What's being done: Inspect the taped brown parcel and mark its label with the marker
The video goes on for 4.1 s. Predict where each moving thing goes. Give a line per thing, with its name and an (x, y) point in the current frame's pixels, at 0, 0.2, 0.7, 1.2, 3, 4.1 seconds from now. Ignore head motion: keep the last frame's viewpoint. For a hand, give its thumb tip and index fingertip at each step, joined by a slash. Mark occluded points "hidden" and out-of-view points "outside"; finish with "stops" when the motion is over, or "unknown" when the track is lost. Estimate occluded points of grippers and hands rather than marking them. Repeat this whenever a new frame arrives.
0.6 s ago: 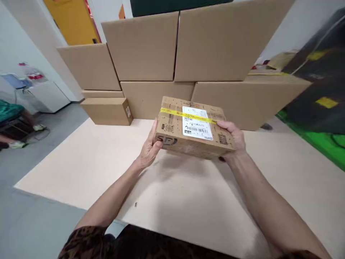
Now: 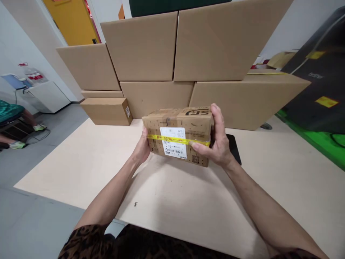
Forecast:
brown parcel with yellow tape: (177, 135) (173, 135) (177, 132) (169, 141) (173, 139) (174, 132)
left hand: (145, 125)/(158, 124) (134, 123)/(150, 122) (149, 130)/(149, 116) (149, 128)/(147, 117) (148, 127)/(147, 128) (148, 127)/(147, 124)
right hand: (188, 148)/(210, 110) (185, 154)/(204, 119) (185, 152)/(213, 108) (178, 157)/(191, 125) (165, 167)/(159, 171) (195, 135)/(203, 119)

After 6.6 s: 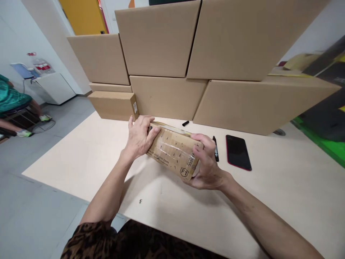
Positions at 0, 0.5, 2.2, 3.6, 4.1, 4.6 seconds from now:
brown parcel with yellow tape: (172, 148) (166, 142) (185, 136) (180, 131) (178, 135) (175, 140)
left hand: (161, 128)/(158, 121) (207, 192)/(202, 140) (148, 121)/(154, 115) (182, 154)/(178, 122) (153, 127)/(154, 110) (176, 161)/(185, 123)
right hand: (180, 170)/(191, 151) (179, 183)/(198, 145) (219, 135)/(223, 106) (191, 153)/(208, 114) (187, 161)/(205, 117) (187, 162)/(205, 119)

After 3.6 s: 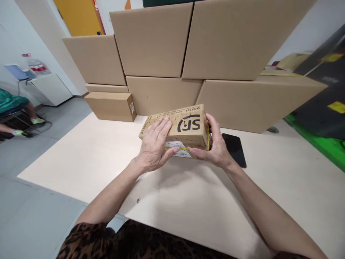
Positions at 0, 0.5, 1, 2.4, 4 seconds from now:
brown parcel with yellow tape: (176, 130) (174, 135) (171, 139) (185, 125) (180, 137)
left hand: (178, 152)/(173, 122) (149, 127)/(150, 111) (172, 160)/(180, 122) (167, 144)/(159, 121) (146, 117)/(161, 129)
right hand: (187, 151)/(203, 113) (183, 160)/(200, 116) (184, 161)/(200, 118) (202, 127)/(197, 123) (216, 139)/(220, 113)

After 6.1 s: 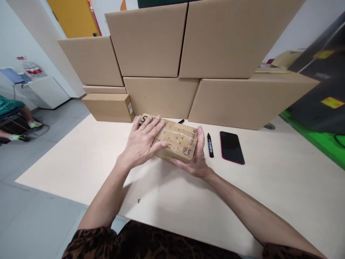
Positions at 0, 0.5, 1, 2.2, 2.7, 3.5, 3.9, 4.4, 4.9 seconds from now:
brown parcel with yellow tape: (169, 139) (175, 141) (171, 132) (171, 133) (173, 134) (180, 129) (177, 133) (178, 135) (174, 137)
left hand: (167, 144)/(164, 122) (151, 129)/(157, 121) (153, 127)/(153, 123) (156, 127)/(153, 122) (157, 128)/(153, 121) (165, 151)/(156, 117) (155, 126)/(151, 117) (146, 118)/(152, 121) (178, 156)/(172, 118)

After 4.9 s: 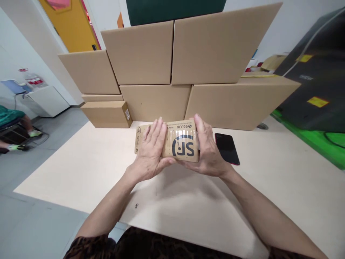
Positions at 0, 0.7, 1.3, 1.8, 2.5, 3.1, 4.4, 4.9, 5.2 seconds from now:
brown parcel with yellow tape: (168, 141) (174, 140) (171, 134) (166, 131) (168, 127) (178, 125) (191, 156) (186, 154) (187, 156)
left hand: (173, 160)/(165, 123) (157, 140)/(156, 126) (147, 129)/(150, 125) (141, 126)/(151, 129) (128, 130)/(135, 116) (164, 152)/(155, 123) (161, 139)/(161, 125) (198, 175)/(219, 163) (199, 186)/(215, 182)
right hand: (173, 163)/(193, 115) (176, 139)/(191, 107) (190, 119)/(185, 116) (196, 125)/(185, 111) (187, 134)/(183, 109) (195, 142)/(192, 110) (230, 145)/(207, 151) (194, 174)/(202, 146) unknown

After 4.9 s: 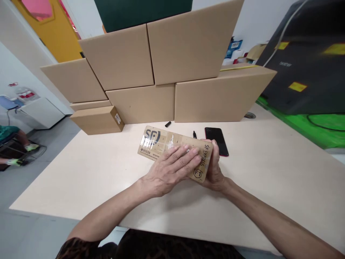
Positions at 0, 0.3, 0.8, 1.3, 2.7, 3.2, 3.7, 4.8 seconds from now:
brown parcel with yellow tape: (175, 152) (173, 154) (173, 151) (176, 149) (177, 147) (177, 144) (173, 149) (182, 147)
left hand: (186, 172)/(202, 158) (186, 182)/(199, 177) (198, 175)/(218, 157) (193, 173)/(192, 141) (146, 136)/(145, 125) (142, 136)/(152, 126) (141, 129)/(157, 133) (158, 159)/(150, 128)

